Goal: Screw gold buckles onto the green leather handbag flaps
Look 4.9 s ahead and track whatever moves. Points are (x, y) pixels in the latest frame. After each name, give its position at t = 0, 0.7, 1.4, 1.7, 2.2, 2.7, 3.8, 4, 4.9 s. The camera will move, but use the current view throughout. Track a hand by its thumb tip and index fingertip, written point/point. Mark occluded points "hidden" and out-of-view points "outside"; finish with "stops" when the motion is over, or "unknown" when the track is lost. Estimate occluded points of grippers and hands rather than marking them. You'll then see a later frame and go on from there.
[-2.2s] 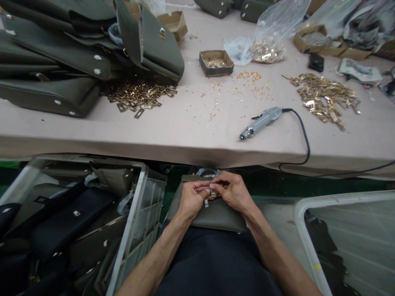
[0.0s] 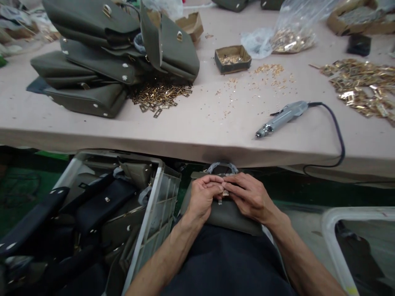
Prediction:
green leather handbag: (223, 209) (237, 204) (232, 212) (230, 214) (225, 215) (228, 207) (227, 207) (226, 206) (226, 209)
gold buckle: (225, 192) (247, 161) (256, 165) (251, 167) (242, 169) (247, 166) (243, 164) stops
left hand: (225, 187)/(223, 182) (231, 218)/(229, 199) (213, 277)/(217, 274) (209, 267)/(212, 265) (208, 268)/(205, 275) (212, 237)/(205, 245) (217, 239)/(210, 243) (217, 237)/(211, 242) (214, 236)/(209, 241)
right hand: (232, 193)/(222, 187) (246, 165)/(245, 168) (254, 170)/(253, 169) (248, 172)/(247, 172) (240, 174)/(240, 177) (246, 171)/(245, 175) (242, 170)/(243, 176) (242, 170)/(243, 176) (239, 170)/(239, 174)

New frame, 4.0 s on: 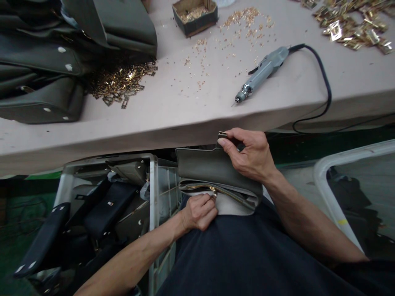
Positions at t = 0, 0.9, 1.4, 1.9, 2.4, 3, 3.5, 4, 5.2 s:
green leather handbag: (216, 181) (217, 184) (218, 185) (223, 189) (223, 195) (228, 206) (228, 210) stops
gold buckle: (222, 134) (220, 137) (217, 131) (215, 144) (213, 153) (214, 160) (216, 163) stops
left hand: (215, 210)/(211, 215) (211, 210)/(209, 215) (228, 213)/(222, 220) (216, 149)/(220, 150) (214, 157)/(216, 161) (218, 165)/(216, 172) (219, 169)/(219, 173) (225, 169)/(219, 172) (221, 167)/(216, 179)
right hand: (222, 141)/(225, 147) (220, 141)/(221, 147) (216, 137)/(225, 148) (215, 136)/(217, 149) (216, 145)/(217, 154) (216, 149)/(219, 166) (216, 154)/(221, 165) (214, 155)/(219, 165) (209, 156)/(220, 167)

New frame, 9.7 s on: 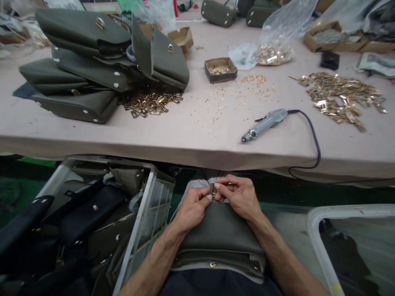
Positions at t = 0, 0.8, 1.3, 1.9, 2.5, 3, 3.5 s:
green leather handbag: (220, 240) (223, 243) (225, 245) (226, 247) (226, 246) (222, 246) (222, 246)
left hand: (215, 197)/(220, 203) (216, 197)/(226, 200) (218, 196)/(217, 198) (216, 196)/(217, 199) (217, 197)/(218, 195) stops
right hand: (215, 185)/(214, 185) (218, 188)/(215, 184) (216, 188)/(213, 187) (217, 189)/(212, 188) (216, 191)/(212, 186) stops

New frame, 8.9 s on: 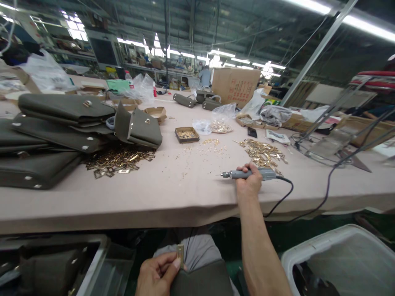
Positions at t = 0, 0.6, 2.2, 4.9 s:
green leather handbag: (202, 281) outside outside hidden
gold buckle: (181, 255) (184, 249) (188, 263) hidden
grey electric screwdriver: (249, 173) (230, 217) (227, 232) (248, 169)
left hand: (184, 252)/(187, 261) (185, 255)/(188, 261) (191, 264)/(194, 274) unknown
right hand: (251, 160)/(254, 165) (213, 209)/(219, 206) (206, 242)/(210, 233) (248, 158)/(250, 164)

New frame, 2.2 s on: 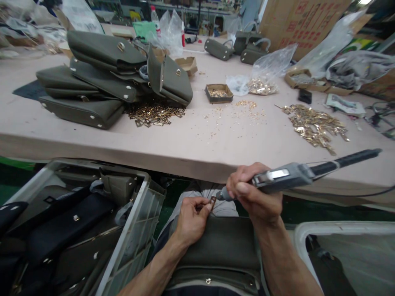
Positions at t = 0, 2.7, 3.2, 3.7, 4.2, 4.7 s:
green leather handbag: (217, 253) hidden hidden (225, 218) (216, 250) (215, 251)
grey electric screwdriver: (267, 182) (289, 137) (289, 138) (291, 140) (274, 179) (255, 190)
right hand: (241, 186)/(246, 180) (294, 124)/(295, 131) (292, 124)/(295, 131) (297, 125)/(302, 130) (262, 166)/(268, 166) (236, 181)/(242, 179)

